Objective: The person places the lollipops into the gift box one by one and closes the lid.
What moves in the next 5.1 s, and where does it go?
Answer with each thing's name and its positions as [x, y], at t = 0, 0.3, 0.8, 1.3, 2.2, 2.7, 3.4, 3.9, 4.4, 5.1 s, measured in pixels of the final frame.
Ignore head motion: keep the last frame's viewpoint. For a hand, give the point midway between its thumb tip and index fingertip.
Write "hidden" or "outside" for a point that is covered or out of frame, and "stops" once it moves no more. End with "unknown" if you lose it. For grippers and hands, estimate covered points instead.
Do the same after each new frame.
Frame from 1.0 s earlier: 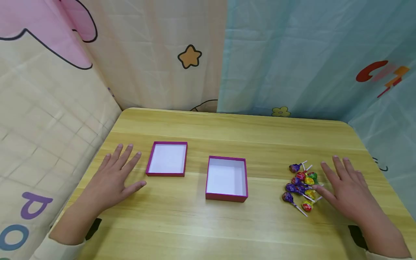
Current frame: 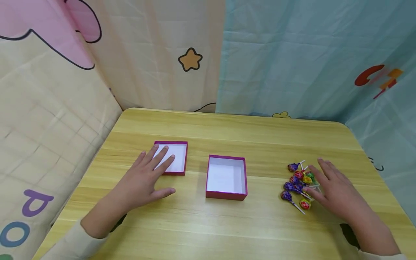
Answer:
purple lollipop: [287, 196] [287, 196] [287, 196] [287, 196] [286, 195] [285, 196] [280, 197] [278, 189] [272, 185] [265, 178]
left hand: [172, 175] [182, 177] [201, 177] [213, 172] [212, 175] [211, 175] unknown
right hand: [307, 178] [300, 180] [292, 185] [285, 188] [284, 196] [283, 196] [279, 199] [278, 191] [272, 187] [265, 179]

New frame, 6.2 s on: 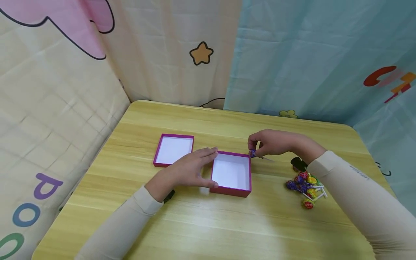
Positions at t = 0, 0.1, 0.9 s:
purple lollipop: [253, 154] [250, 154] [229, 164]
right hand: [253, 155] [250, 155] [228, 163]

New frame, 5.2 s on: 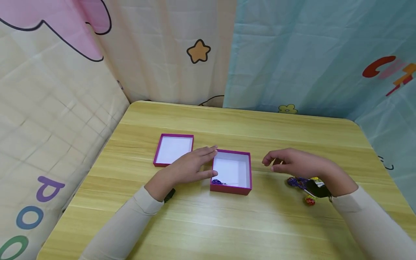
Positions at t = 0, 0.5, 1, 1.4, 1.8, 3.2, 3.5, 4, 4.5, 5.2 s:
purple lollipop: [292, 181] [292, 181] [292, 181] [292, 181] [291, 181] [291, 178] [288, 174] [271, 166] [247, 162] [229, 169]
right hand: [266, 168] [277, 173] [284, 177] [289, 178] [289, 180] [289, 180] [286, 176] [269, 169] [245, 164] [227, 170]

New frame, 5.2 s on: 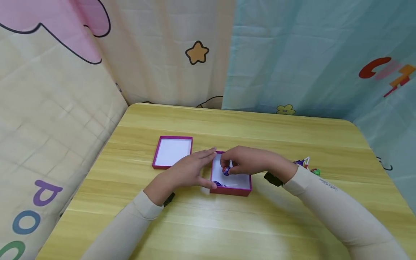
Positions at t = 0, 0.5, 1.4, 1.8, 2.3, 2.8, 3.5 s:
purple lollipop: [227, 171] [223, 179] stops
right hand: [225, 173] [221, 181] [221, 183] [224, 175] [247, 160] [268, 155] [279, 157]

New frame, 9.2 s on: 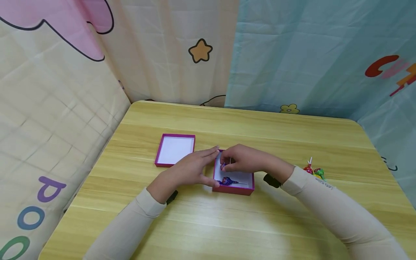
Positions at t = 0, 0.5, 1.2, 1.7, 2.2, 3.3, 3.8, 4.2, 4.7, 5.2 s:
purple lollipop: [224, 168] [221, 170] [219, 174] stops
right hand: [221, 170] [219, 172] [216, 174] [218, 172] [217, 174] [220, 172] [231, 168] [252, 166] [279, 162] [304, 160]

